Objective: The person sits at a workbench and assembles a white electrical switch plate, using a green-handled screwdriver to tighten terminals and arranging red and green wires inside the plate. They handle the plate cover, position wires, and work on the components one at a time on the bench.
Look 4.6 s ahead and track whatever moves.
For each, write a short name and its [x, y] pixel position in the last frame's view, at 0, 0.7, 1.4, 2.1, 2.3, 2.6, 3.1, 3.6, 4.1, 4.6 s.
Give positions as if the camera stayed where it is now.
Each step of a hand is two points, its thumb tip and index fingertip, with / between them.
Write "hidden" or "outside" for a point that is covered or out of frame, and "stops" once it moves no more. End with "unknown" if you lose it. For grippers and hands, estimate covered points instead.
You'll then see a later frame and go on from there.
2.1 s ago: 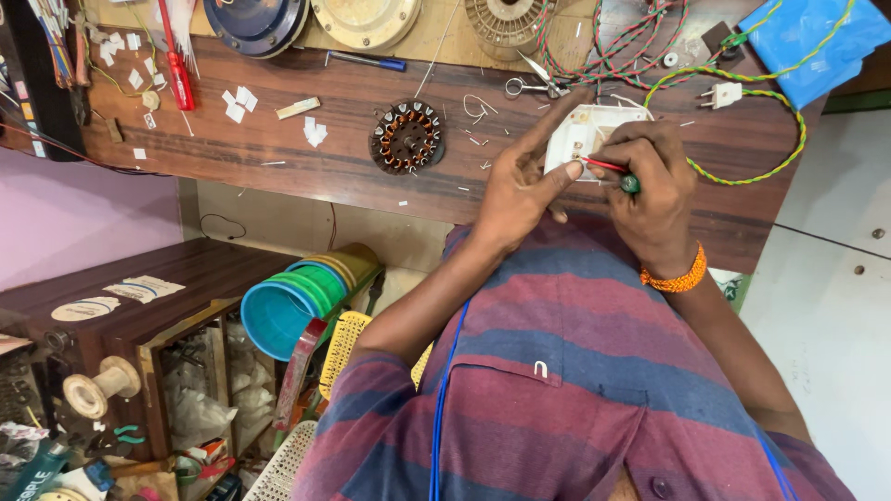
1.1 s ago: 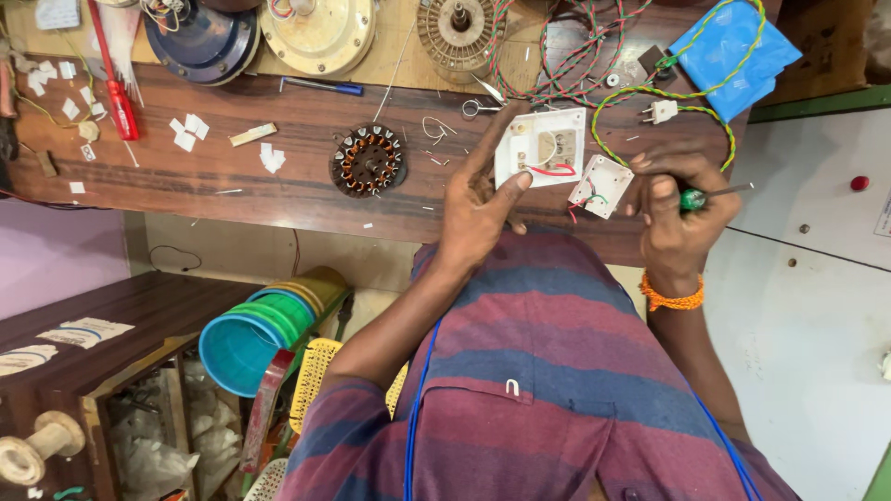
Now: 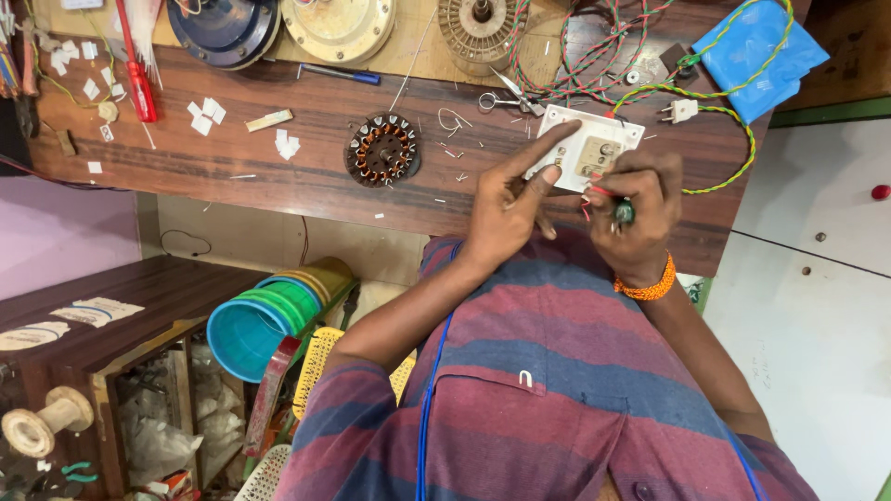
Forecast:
white switch plate: [585, 150] [566, 136] [562, 141] [564, 148] [532, 145] [509, 177] [507, 184] [517, 186] stops
green-handled screwdriver: [624, 212] [732, 183] [654, 172] [628, 167] [663, 195] [690, 244] [592, 244] [718, 267] [650, 258] [568, 199]
left hand: [557, 170]/[566, 124] [544, 156]/[521, 90] [541, 158]/[549, 132] [538, 159]/[544, 130] [510, 155]/[513, 133] [496, 181]/[497, 168] [496, 203]/[490, 180] [528, 209]/[530, 168] [525, 207]/[516, 179] [519, 186]/[521, 174]
right hand: [588, 178]/[612, 180] [729, 149]/[706, 153] [610, 159]/[624, 143] [600, 148]/[615, 149] [708, 147]/[692, 166] [715, 215]/[699, 226] [598, 246]/[607, 239] [710, 272]/[725, 271] [637, 256]/[657, 247] [555, 196]/[562, 190]

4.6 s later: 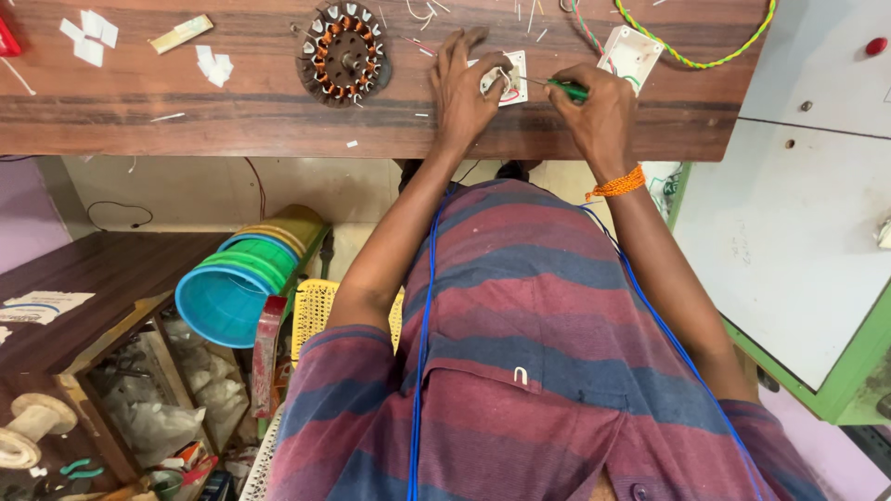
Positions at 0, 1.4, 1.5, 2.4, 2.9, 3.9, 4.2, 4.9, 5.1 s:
white switch plate: [501, 78] [511, 80] [511, 80] [527, 73] [533, 76] stops
green-handled screwdriver: [565, 88] [545, 88] [547, 88] [545, 69] [578, 75] [563, 75] [557, 82] [559, 78] [564, 76]
left hand: [503, 83]/[505, 67] [514, 83]/[521, 71] [514, 83]/[521, 71] [524, 75]/[528, 62] [531, 75]/[537, 62] stops
right hand: [550, 86]/[558, 78] [539, 92]/[549, 84] [540, 91]/[550, 83] [565, 70]/[561, 52] [571, 81]/[580, 67] [563, 81]/[566, 66] [559, 88]/[561, 75] [560, 85]/[562, 72] [562, 82]/[566, 69]

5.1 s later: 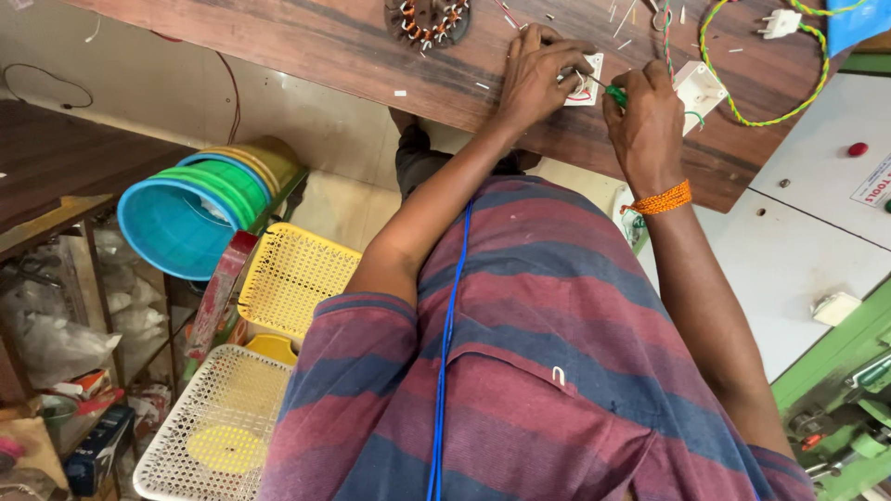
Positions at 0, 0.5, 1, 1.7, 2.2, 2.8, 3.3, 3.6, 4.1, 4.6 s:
white switch plate: [579, 79] [578, 79] [582, 77] [581, 77] [577, 77] [575, 78] [565, 78] [560, 77] stops
green-handled screwdriver: [613, 92] [595, 76] [611, 77] [608, 72] [606, 71] [625, 69] [599, 76] [585, 68] [595, 72] [576, 61]
left hand: [575, 77]/[583, 69] [577, 78]/[584, 69] [581, 78]/[589, 70] [583, 75]/[592, 63] [576, 75]/[588, 64] [575, 74]/[586, 63] [562, 74]/[575, 8] [560, 75]/outside [552, 61]/outside [540, 73]/[520, 3]
right hand: [608, 97]/[617, 86] [601, 78]/[624, 79] [612, 75]/[643, 83] [613, 69]/[643, 65] [608, 84]/[625, 61] [627, 85]/[623, 70] [577, 68]/[593, 68] [576, 67]/[588, 64] [583, 71]/[592, 54] [570, 70]/[585, 68]

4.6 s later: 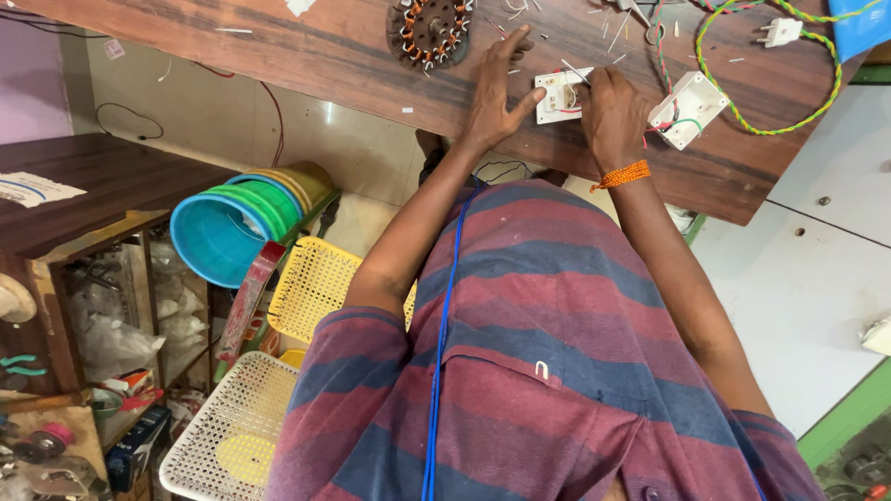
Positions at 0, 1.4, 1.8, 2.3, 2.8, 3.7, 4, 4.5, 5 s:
green-handled screwdriver: [585, 79] [580, 83] [573, 78] [600, 91] [571, 106] [581, 125] [567, 119] [558, 117] [593, 91]
left hand: [545, 91]/[523, 27] [547, 112]/[533, 51] [539, 115]/[535, 57] [542, 128]/[550, 66] [550, 126]/[544, 56] [559, 123]/[555, 50] stops
right hand: [578, 87]/[594, 86] [576, 90]/[583, 78] [573, 86]/[581, 80] [581, 86]/[587, 77] [561, 105]/[565, 96] [565, 118]/[572, 100] [566, 111]/[569, 100] [562, 108]/[570, 103] [590, 89]/[591, 81]

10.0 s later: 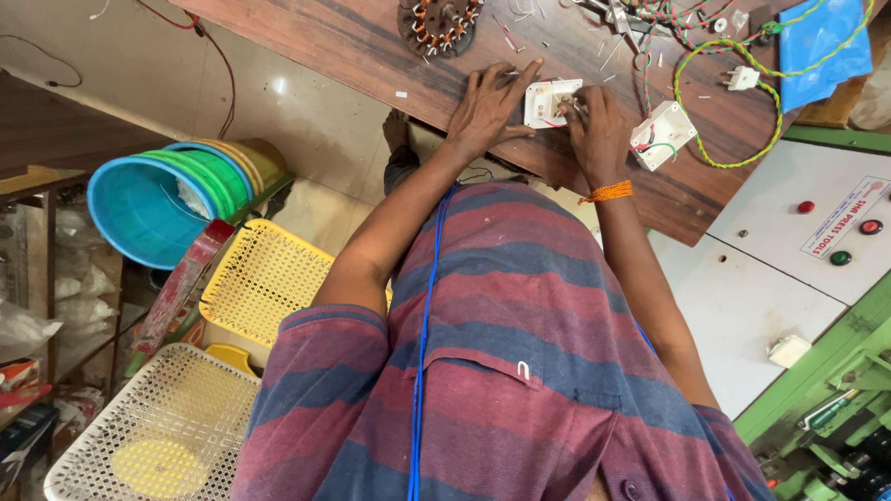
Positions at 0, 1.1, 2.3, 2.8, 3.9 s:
white switch plate: [553, 103] [552, 106] [548, 97] [532, 98] [522, 90]
green-handled screwdriver: [581, 110] [577, 108] [573, 125] [566, 119] [547, 122]
left hand: [530, 136]/[537, 59] [530, 136]/[536, 60] [534, 113]/[534, 94] [522, 113]/[521, 106] [511, 104]/[511, 103]
right hand: [567, 106]/[582, 101] [566, 104]/[577, 96] [554, 106]/[559, 106] [549, 101]/[545, 102] [524, 113]/[526, 104]

